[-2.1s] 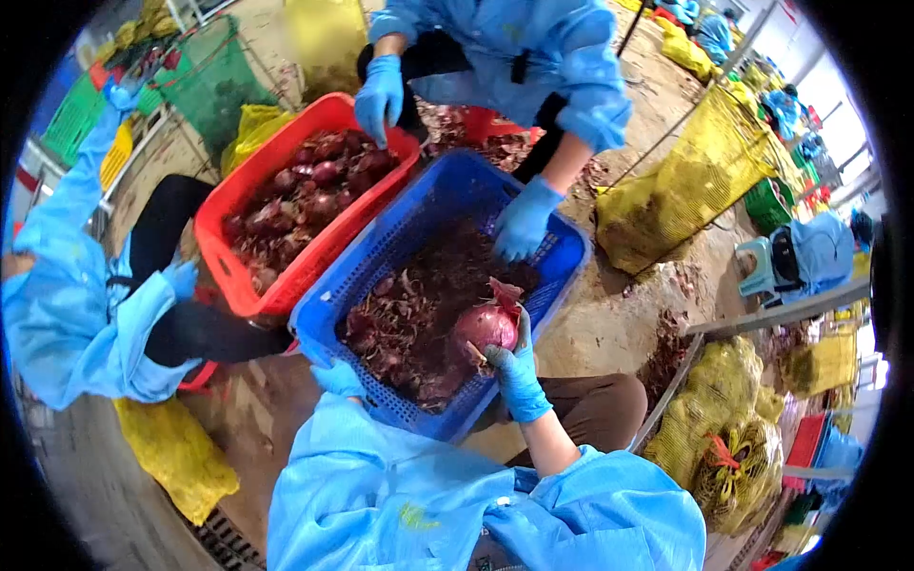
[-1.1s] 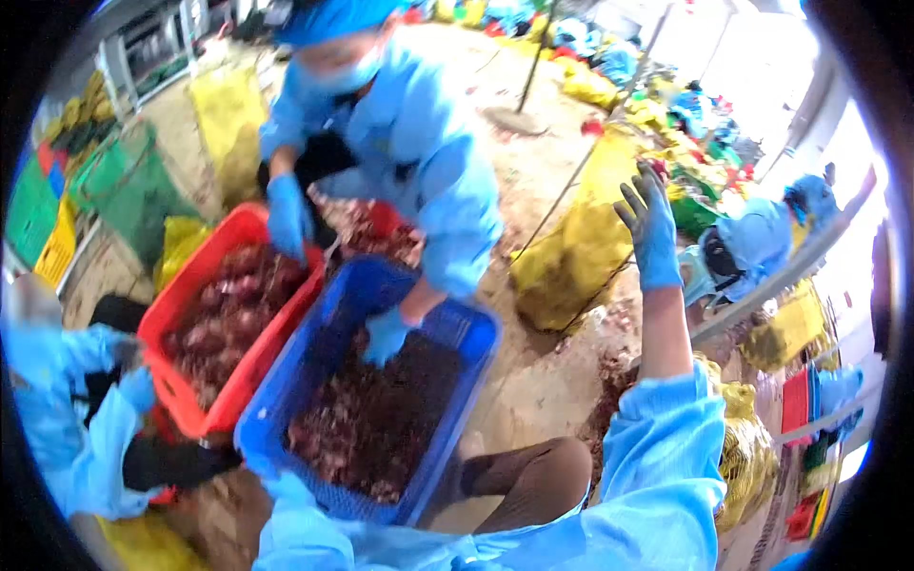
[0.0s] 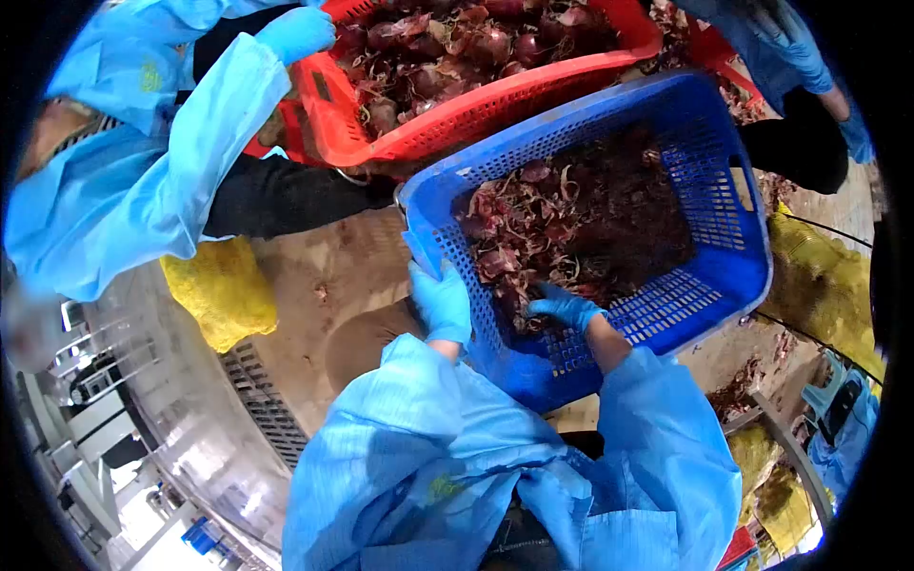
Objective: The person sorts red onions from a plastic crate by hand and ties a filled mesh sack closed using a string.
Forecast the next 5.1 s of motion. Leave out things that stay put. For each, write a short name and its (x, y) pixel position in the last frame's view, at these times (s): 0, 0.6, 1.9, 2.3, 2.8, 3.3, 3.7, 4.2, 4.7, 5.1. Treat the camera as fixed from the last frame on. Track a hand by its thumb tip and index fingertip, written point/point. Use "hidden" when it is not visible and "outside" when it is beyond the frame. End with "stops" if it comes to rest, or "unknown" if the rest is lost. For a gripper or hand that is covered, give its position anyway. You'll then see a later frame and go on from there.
blue plastic crate: (588, 240) (596, 229) (589, 228) (589, 234) (601, 217) (599, 206) (577, 226) (586, 225) (589, 234) (595, 219)
red onion: hidden hidden (489, 246) (511, 266) (581, 300) hidden hidden hidden hidden hidden
clump of onion skins: hidden hidden hidden hidden hidden hidden hidden hidden (580, 242) (563, 232)
left hand: (444, 260)/(429, 253) (442, 255)/(427, 247) (445, 260)/(433, 252) (446, 262)/(432, 254) (446, 257)/(435, 252) (434, 243)/(427, 242) (439, 244)/(426, 236) (446, 259)/(431, 251) stops
right hand: (523, 305)/(522, 294) (588, 362)/(592, 338) (487, 267)/(507, 242) (533, 249)/(511, 251) (623, 293)/(568, 273) unknown

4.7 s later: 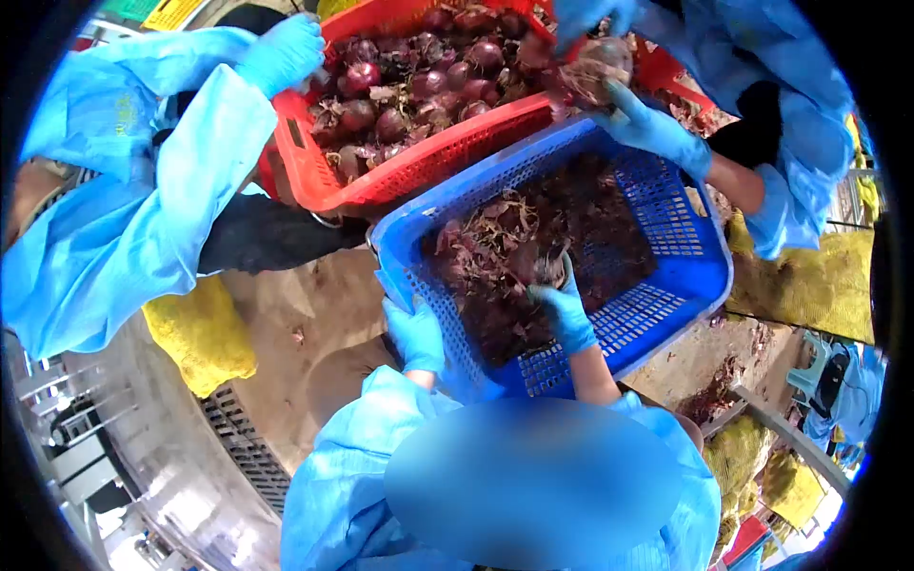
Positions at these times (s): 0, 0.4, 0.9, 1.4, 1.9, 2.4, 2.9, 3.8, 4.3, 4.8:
clump of onion skins: (540, 267) (519, 257) hidden hidden hidden hidden hidden hidden hidden hidden
red onion with loose skins: hidden hidden hidden (506, 300) (488, 306) (328, 22) hidden hidden hidden hidden
red onion: hidden hidden hidden hidden hidden hidden (454, 242) (506, 352) (537, 401) (527, 466)
left hand: (415, 294)/(400, 284) (418, 293)/(403, 285) (418, 294)/(406, 290) (418, 294)/(404, 288) (417, 293)/(401, 287) (419, 294)/(407, 287) (417, 295)/(401, 288) (492, 375)/(494, 328) (492, 399)/(531, 365) (460, 493)/(526, 411)
right hand: (535, 290)/(555, 248) (518, 288)/(554, 224) (531, 307)/(536, 301) (522, 275)/(496, 290) (519, 274)/(464, 284) (445, 183)/(412, 190) (444, 258)/(468, 228) (540, 344)/(524, 316) (570, 425)/(583, 373) (554, 476)/(592, 434)

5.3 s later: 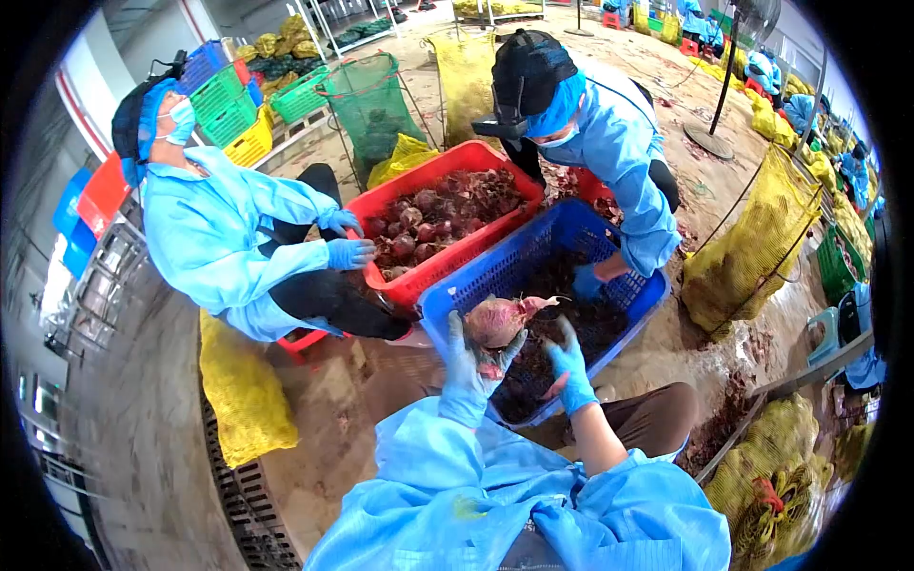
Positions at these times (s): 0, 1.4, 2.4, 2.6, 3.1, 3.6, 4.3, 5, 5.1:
blue plastic crate: (546, 310) (546, 310) (546, 310) (546, 310) (546, 310) (546, 310) (624, 387) (666, 417) (667, 417)
orange tie string: (768, 495) (768, 495) (768, 495) (768, 495) (768, 495) (768, 495) (768, 495) (761, 509) (757, 513)
left hand: (450, 314)/(488, 304) (341, 256)/(376, 257) (391, 155)/(427, 175) (403, 168)/(430, 193) (525, 151)/(554, 175) (472, 272)/(474, 294) (543, 358)/(541, 349) (616, 423)/(606, 404) (623, 428)/(615, 409)
right hand: (543, 343)/(556, 317) (667, 326)/(658, 315) outside outside outside (581, 495)/(583, 487) (596, 481)/(592, 478) (748, 531)/(743, 529) (742, 532)/(738, 530)

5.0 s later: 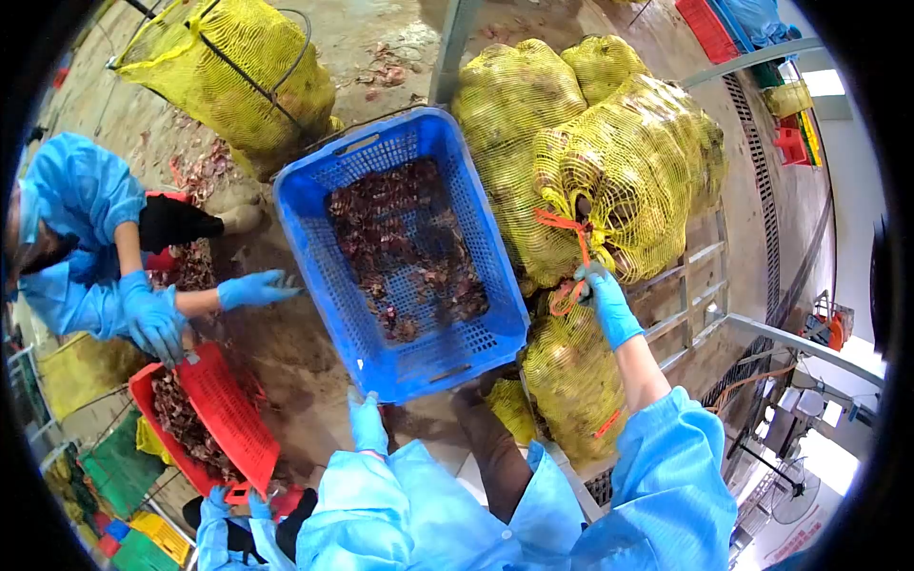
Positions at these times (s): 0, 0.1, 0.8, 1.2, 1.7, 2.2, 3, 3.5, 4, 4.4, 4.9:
blue plastic crate: (400, 254) (401, 254) (384, 236) stops
yellow mesh sack of onions: (626, 174) (625, 178) (600, 193) (605, 194) (617, 190) (627, 178) (639, 161) (541, 181) (545, 220) (543, 216) (520, 208)
orange tie string: (574, 236) (575, 238) (556, 238) (555, 236) (559, 237) (562, 234) (565, 229) (357, 208) (369, 229) (377, 242) (383, 253)
knife with orange handle: (610, 423) (610, 423) (610, 423) (610, 423) (613, 409) (607, 404) (607, 404) (607, 404) (607, 404) (601, 404) (562, 356)
left hand: (374, 391)/(356, 379) (380, 389)/(362, 376) (561, 242)/(563, 243) (555, 246)/(552, 246) (560, 247)/(555, 244) (562, 248)/(557, 233) (599, 232)/(600, 234) (406, 226)/(422, 227) (382, 253)/(393, 253) (377, 246)/(381, 248) (381, 268)/(384, 260)
right hand: (586, 269)/(578, 275) (582, 273)/(574, 278) (557, 297)/(558, 286) (613, 433)/(615, 431) (601, 414)/(608, 414) (647, 281)/(620, 280) (644, 264)/(631, 254) (477, 293)/(462, 285) (529, 346)/(523, 342) (597, 401)/(602, 399) (541, 368)/(547, 362)

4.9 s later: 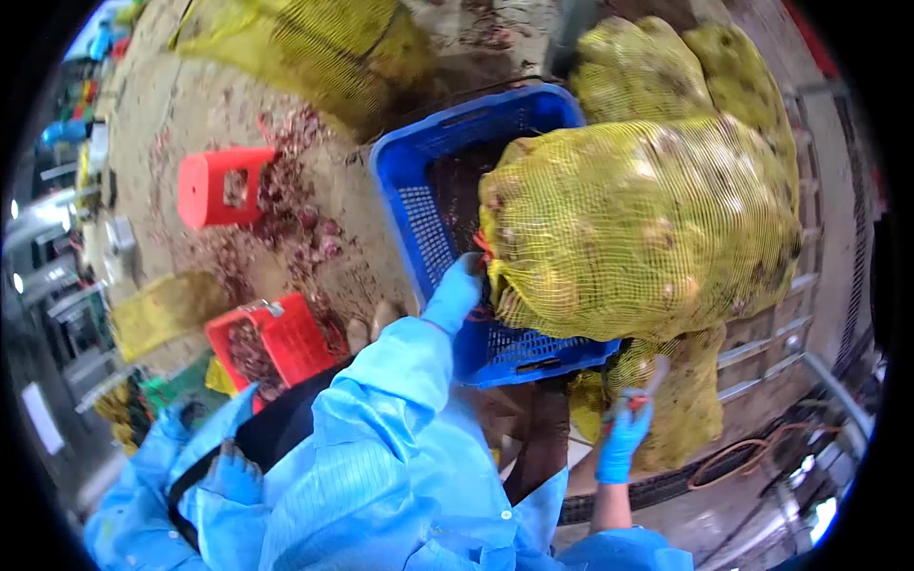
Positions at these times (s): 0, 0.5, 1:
yellow mesh sack of onions: (636, 228) (578, 208) (578, 208)
orange tie string: (483, 250) (461, 249) (447, 248)
knife with orange handle: (641, 395) (471, 351) (477, 324)
left hand: (479, 265)/(483, 256) (458, 283)/(469, 283) (451, 288)/(459, 294)
right hand: (619, 402)/(625, 396) (470, 332)/(468, 336) (472, 299)/(473, 305)

